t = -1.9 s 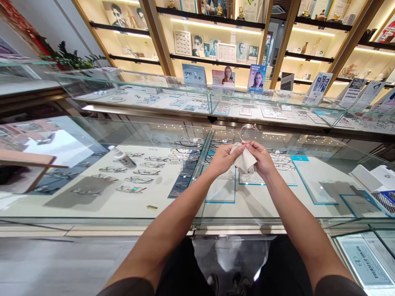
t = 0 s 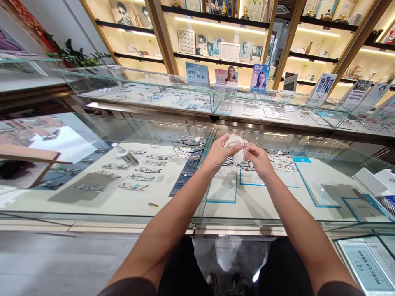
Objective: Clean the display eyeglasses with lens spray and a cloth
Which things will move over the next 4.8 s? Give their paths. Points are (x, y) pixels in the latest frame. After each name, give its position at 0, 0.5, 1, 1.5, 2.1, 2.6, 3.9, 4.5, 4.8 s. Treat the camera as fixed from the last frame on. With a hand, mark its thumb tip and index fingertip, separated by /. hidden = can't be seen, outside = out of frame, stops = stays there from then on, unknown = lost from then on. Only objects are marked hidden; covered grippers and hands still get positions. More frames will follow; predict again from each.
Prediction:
pink clear-framed eyeglasses: (241, 148) (242, 154) (243, 160) (244, 157) (251, 140) (246, 147) (250, 98) (253, 95) (254, 92)
beige cleaning cloth: (234, 144) (235, 148) (236, 151) (236, 149) (224, 142) hidden (208, 108) (204, 108) (208, 109)
left hand: (244, 144)/(238, 140) (245, 144)/(240, 146) (245, 144)/(238, 151) (248, 147)/(241, 148) (219, 123)/(224, 130) (250, 156)/(241, 129) (240, 107)/(217, 86) (238, 109)/(221, 86) (239, 107)/(222, 81)
right hand: (240, 150)/(243, 155) (238, 152)/(245, 159) (242, 157)/(245, 162) (245, 153)/(247, 159) (258, 142)/(256, 147) (255, 149)/(255, 156) (265, 124)/(274, 95) (271, 112)/(280, 89) (275, 108)/(282, 86)

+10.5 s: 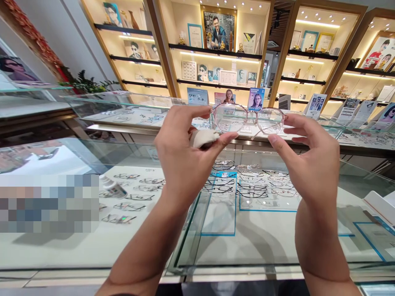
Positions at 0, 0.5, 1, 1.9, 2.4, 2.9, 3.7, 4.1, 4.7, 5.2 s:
pink clear-framed eyeglasses: (248, 119) (240, 113) (244, 116) (243, 116) (246, 120) (246, 119) (248, 119) (249, 120) (248, 120) (241, 126)
beige cleaning cloth: (204, 138) (201, 130) (208, 136) (206, 135) (209, 143) (212, 138) (214, 138) (215, 138) (213, 140) (210, 150)
left hand: (238, 137)/(217, 113) (232, 128)/(210, 102) (239, 136)/(204, 99) (235, 132)/(202, 100) (241, 139)/(195, 103) (240, 135)/(208, 106) (242, 133)/(213, 103) (244, 135)/(213, 104) (244, 137)/(212, 106) (245, 145)/(193, 115)
right hand: (269, 134)/(279, 117) (257, 132)/(272, 114) (289, 119)/(283, 114) (289, 124)/(277, 106) (293, 124)/(283, 106) (288, 118)/(276, 112) (297, 118)/(283, 108) (295, 119)/(283, 109) (293, 122)/(282, 107) (273, 123)/(263, 116)

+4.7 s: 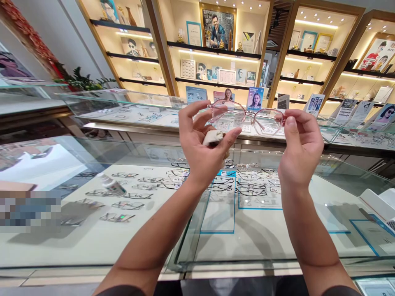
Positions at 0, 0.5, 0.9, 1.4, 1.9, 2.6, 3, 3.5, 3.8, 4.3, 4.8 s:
pink clear-framed eyeglasses: (248, 119) (240, 125) (231, 116) (235, 187) (245, 231) (283, 208) (283, 213) (293, 215) stops
thin wire-framed eyeglasses: hidden hidden hidden hidden hidden hidden hidden (276, 178) (276, 176) (254, 162) (237, 170)
beige cleaning cloth: (213, 138) (211, 149) (194, 141) (214, 197) (228, 204) (221, 186) (220, 187) (220, 187) (220, 187) (220, 186) (224, 188)
left hand: (244, 135)/(212, 105) (245, 143)/(194, 113) (224, 128)/(188, 98) (238, 158)/(245, 156) (251, 175)/(248, 182) (235, 156)/(239, 167) (236, 157)/(238, 168) (234, 157)/(237, 167) (235, 157)/(237, 166) (238, 161)/(236, 169) (240, 167)/(236, 172)
right hand: (292, 121)/(281, 106) (272, 122)/(262, 115) (277, 124)/(263, 124) (248, 178)/(239, 177) (248, 194)/(245, 196) (290, 187)/(289, 191) (288, 193)/(287, 198) (288, 184)/(284, 185) (287, 183)/(284, 185) (263, 165)/(263, 167) (243, 170)/(238, 170)

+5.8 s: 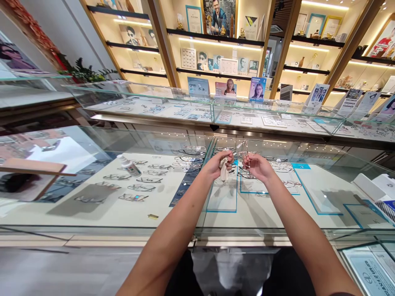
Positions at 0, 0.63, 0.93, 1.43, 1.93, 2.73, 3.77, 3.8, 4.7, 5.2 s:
thin wire-framed eyeglasses: (241, 156) (243, 151) (243, 152) (262, 144) (267, 141) (270, 139) (236, 153) (235, 153) (249, 149) (253, 146)
beige cleaning cloth: (224, 169) (217, 170) (220, 169) (222, 170) (225, 175) (229, 183) stops
small white spray bottle: (130, 166) (130, 166) (130, 166) (130, 166) (130, 166) (127, 162) (225, 154) (225, 153) (230, 154) (212, 148)
left hand: (233, 151)/(227, 156) (232, 147)/(234, 148) (233, 146)/(229, 151) (235, 148)/(233, 152) (232, 167)/(234, 162) (157, 157)/(132, 157) (230, 144)/(228, 155) (231, 145)/(228, 155) (237, 152)/(231, 158) (219, 150)/(217, 153)
right hand: (247, 156)/(250, 159) (250, 152)/(251, 156) (250, 153)/(251, 156) (265, 146)/(264, 147) (271, 143)/(269, 145) (271, 140)/(272, 142) (241, 157)/(241, 160) (240, 157)/(241, 160) (251, 149)/(251, 152) (254, 148)/(255, 151)

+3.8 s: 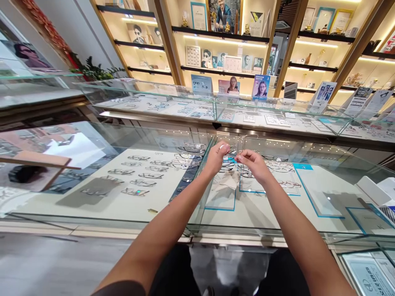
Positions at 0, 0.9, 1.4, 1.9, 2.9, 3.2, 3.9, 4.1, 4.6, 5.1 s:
thin wire-framed eyeglasses: (235, 151) (249, 147) (252, 145) (252, 145) (253, 144) (254, 144) (254, 144) (253, 144) (248, 146) (249, 143)
beige cleaning cloth: (225, 181) (225, 181) (225, 181) (225, 181) (229, 179) (230, 179) (229, 157) (229, 152) (244, 160) (245, 159)
small white spray bottle: (223, 151) (227, 152) (210, 145) (205, 149) (202, 152) stops
left hand: (230, 142)/(227, 153) (236, 151)/(230, 156) (218, 148)/(218, 150) (210, 150)/(208, 149) (219, 171)/(233, 175) (223, 170)/(231, 173) (228, 142)/(226, 146) (231, 146)/(226, 150) (244, 157)/(245, 153) (249, 158)/(239, 160)
right hand: (238, 156)/(240, 159) (251, 148)/(251, 151) (253, 146)/(255, 149) (254, 146)/(255, 149) (255, 144)/(257, 147) (255, 144)/(257, 147) (256, 143)/(257, 146) (254, 144)/(254, 146) (246, 149)/(247, 151) (245, 152)/(248, 152)

